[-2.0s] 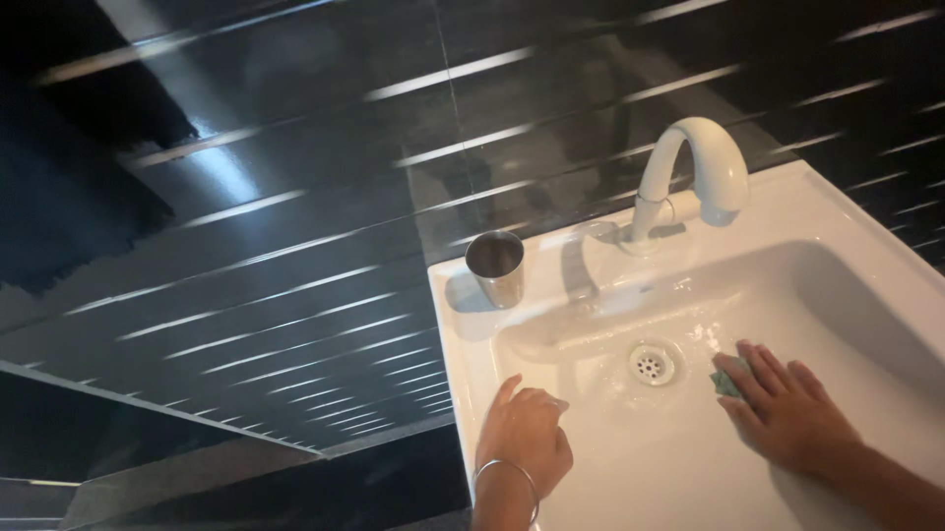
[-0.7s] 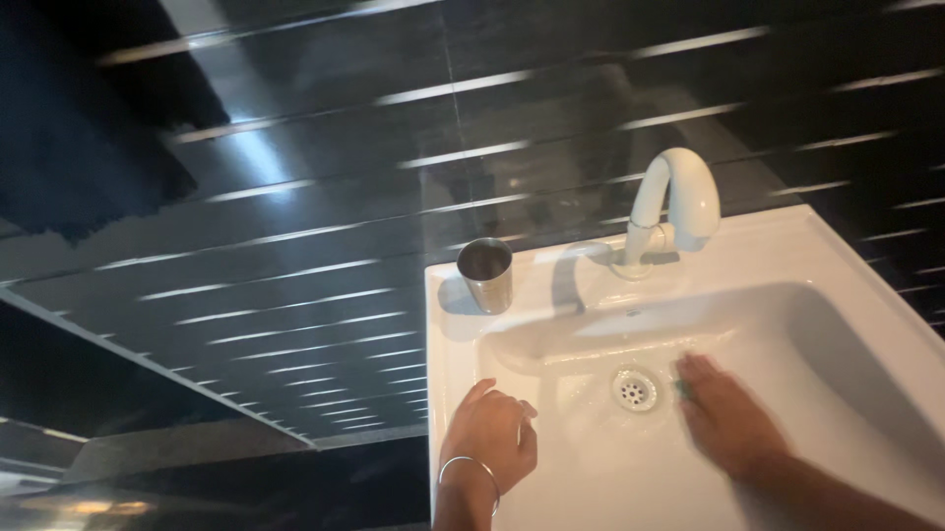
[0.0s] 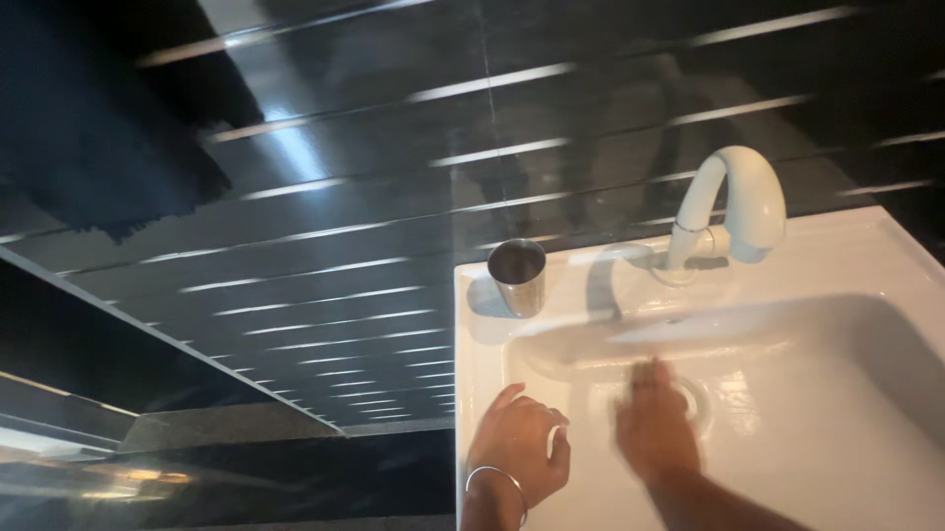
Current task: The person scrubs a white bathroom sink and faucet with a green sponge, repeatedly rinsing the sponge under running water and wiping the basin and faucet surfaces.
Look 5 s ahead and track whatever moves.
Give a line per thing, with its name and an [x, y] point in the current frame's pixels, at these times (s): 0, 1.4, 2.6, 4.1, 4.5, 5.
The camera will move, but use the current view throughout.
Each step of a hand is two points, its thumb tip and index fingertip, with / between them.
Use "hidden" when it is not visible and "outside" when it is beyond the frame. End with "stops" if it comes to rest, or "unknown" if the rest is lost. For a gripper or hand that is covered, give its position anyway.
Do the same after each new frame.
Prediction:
green sponge: hidden outside outside [813, 225] [826, 224] [842, 210]
left hand: [562, 434]/[564, 435] [570, 457]/[572, 456] [592, 500]/[565, 452] [732, 319]/[754, 297] [657, 325]/[632, 284] [699, 315]/[646, 261]
right hand: [624, 409]/[644, 369] outside outside [800, 249]/[829, 214] [802, 243]/[860, 209] [828, 234]/[859, 198]

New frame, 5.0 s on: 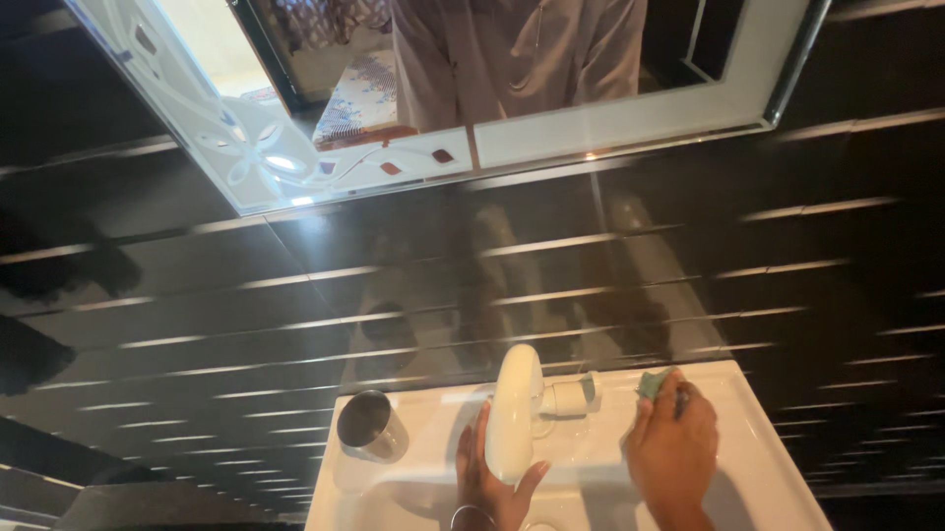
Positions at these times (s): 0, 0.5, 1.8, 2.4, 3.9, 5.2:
green sponge: [654, 385] [718, 397] [706, 407] [620, 393] [519, 409] hidden
left hand: [541, 473]/[493, 413] [544, 474]/[510, 428] [541, 474]/[507, 420] [507, 484]/[503, 432] [503, 413]/[515, 407] [563, 506]/[572, 485]
right hand: [642, 408]/[668, 375] [697, 425]/[721, 385] [668, 422]/[712, 388] [603, 437]/[620, 404] [563, 448]/[566, 418] [602, 453]/[587, 452]

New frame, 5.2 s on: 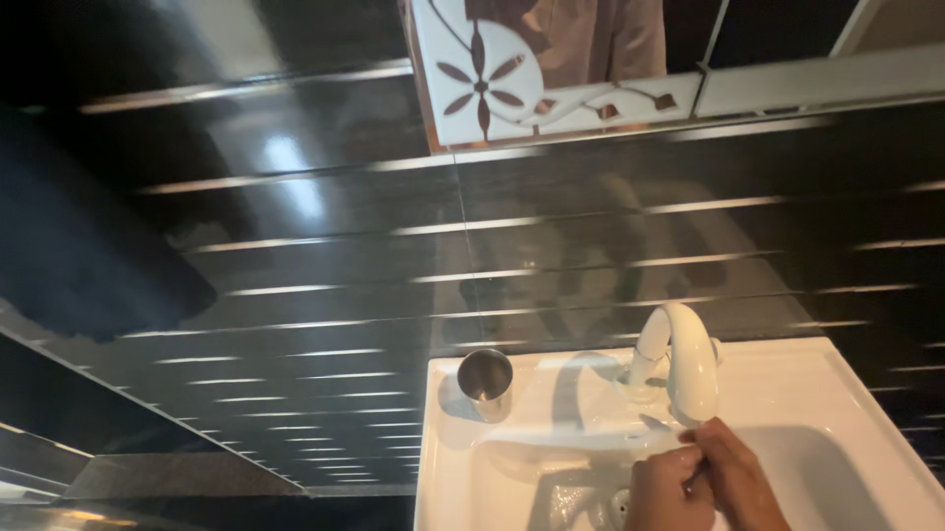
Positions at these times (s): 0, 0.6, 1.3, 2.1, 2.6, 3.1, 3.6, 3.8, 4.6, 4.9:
left hand: [707, 465]/[707, 447] [644, 367]/[704, 384] [617, 348]/[699, 370] [609, 367]/[625, 359] [650, 360]/[645, 328] [673, 312]/[694, 321] [645, 364]/[645, 343] [650, 370]/[651, 352] [641, 376]/[641, 362] [638, 374]/[639, 359]
right hand: [719, 421]/[694, 421] [694, 334]/[673, 361] [685, 305]/[674, 337] [711, 327]/[655, 306] [685, 302]/[661, 312] [749, 383]/[731, 370] [706, 396]/[696, 355] [699, 420]/[687, 368] [711, 408]/[693, 379] [689, 398]/[670, 363]

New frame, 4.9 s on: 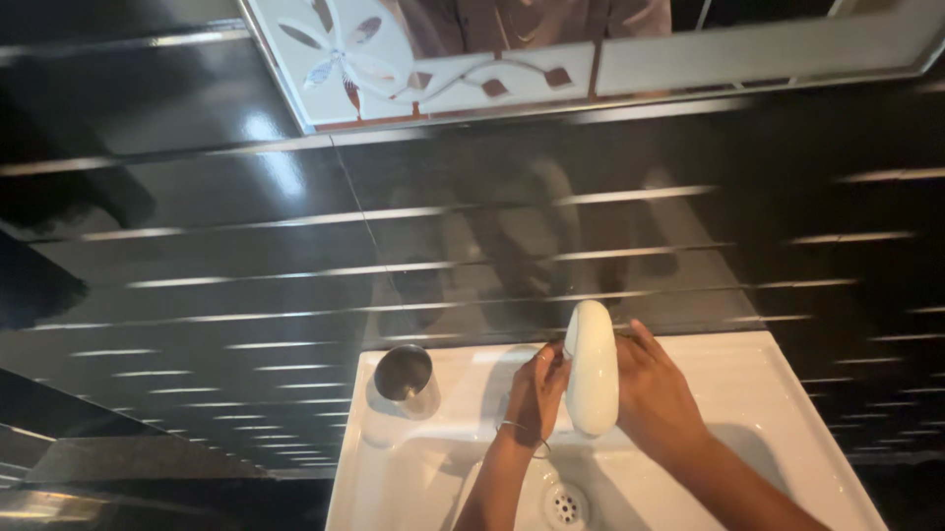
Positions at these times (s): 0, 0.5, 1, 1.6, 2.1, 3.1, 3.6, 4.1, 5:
green sponge: hidden hidden hidden hidden hidden hidden [626, 340] [642, 408] [654, 355]
left hand: [569, 361]/[574, 345] [573, 365]/[581, 352] [552, 356]/[574, 348] [572, 369]/[583, 357] [571, 367]/[580, 354] [569, 359]/[580, 351] [573, 364]/[582, 356] [584, 401]/[572, 367] [602, 415]/[631, 352]
right hand: [614, 388]/[598, 351] [619, 379]/[602, 343] [623, 368]/[611, 332] [627, 386]/[614, 363] [616, 388]/[605, 362] [625, 395]/[605, 352] [641, 398]/[620, 363] [680, 440]/[652, 392] [653, 365]/[649, 342]

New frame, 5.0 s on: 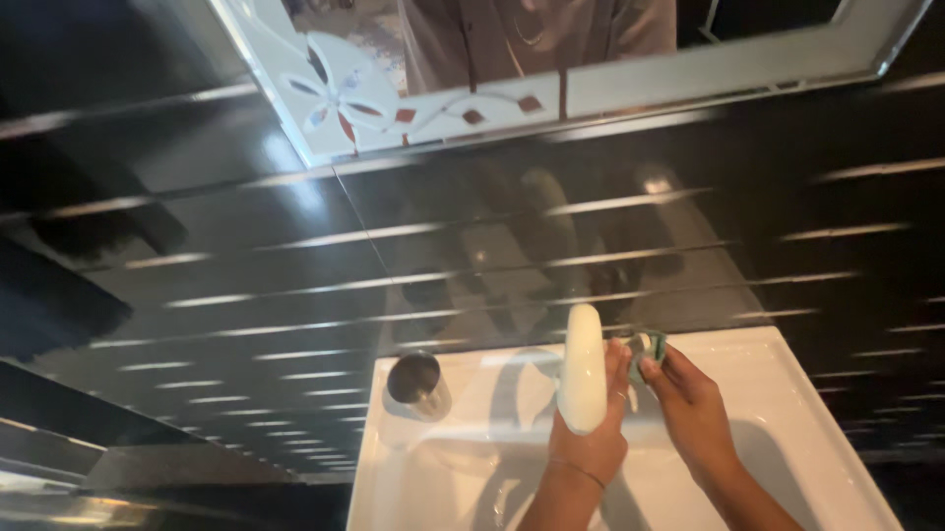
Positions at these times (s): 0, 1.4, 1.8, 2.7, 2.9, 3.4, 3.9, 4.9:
green sponge: [647, 354] [709, 356] [622, 339] hidden hidden hidden [666, 398] hidden
left hand: [599, 413]/[624, 351] [607, 415]/[621, 351] [624, 401]/[608, 395] [620, 409]/[619, 399] [626, 413]/[617, 402] [616, 412]/[619, 383] [618, 418]/[623, 350] [620, 406]/[622, 383]
right hand: [646, 363]/[643, 342] [700, 358]/[694, 351] [615, 348]/[629, 343] [641, 360]/[640, 356] [641, 360]/[644, 357] [632, 359]/[645, 357] [658, 393]/[668, 369] [633, 353]/[628, 340]

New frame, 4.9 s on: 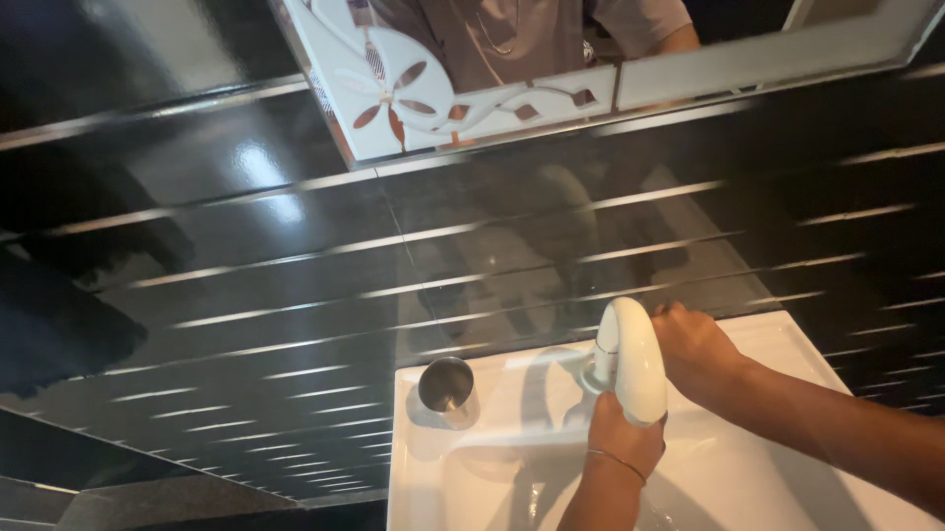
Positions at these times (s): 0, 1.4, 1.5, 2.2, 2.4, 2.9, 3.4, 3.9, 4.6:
left hand: [659, 403]/[659, 381] [667, 413]/[663, 403] [665, 417]/[664, 400] [630, 432]/[632, 400] [587, 419]/[591, 382] [604, 383]/[598, 348] [577, 394]/[595, 354] [584, 401]/[599, 360] [606, 421]/[604, 389]
right hand: [665, 350]/[659, 337] [662, 345]/[670, 340] [667, 344]/[673, 338] [688, 340]/[676, 324] [660, 338]/[672, 347] [659, 367]/[656, 339] [630, 369]/[624, 341] [642, 395]/[636, 344] [636, 407]/[629, 379]

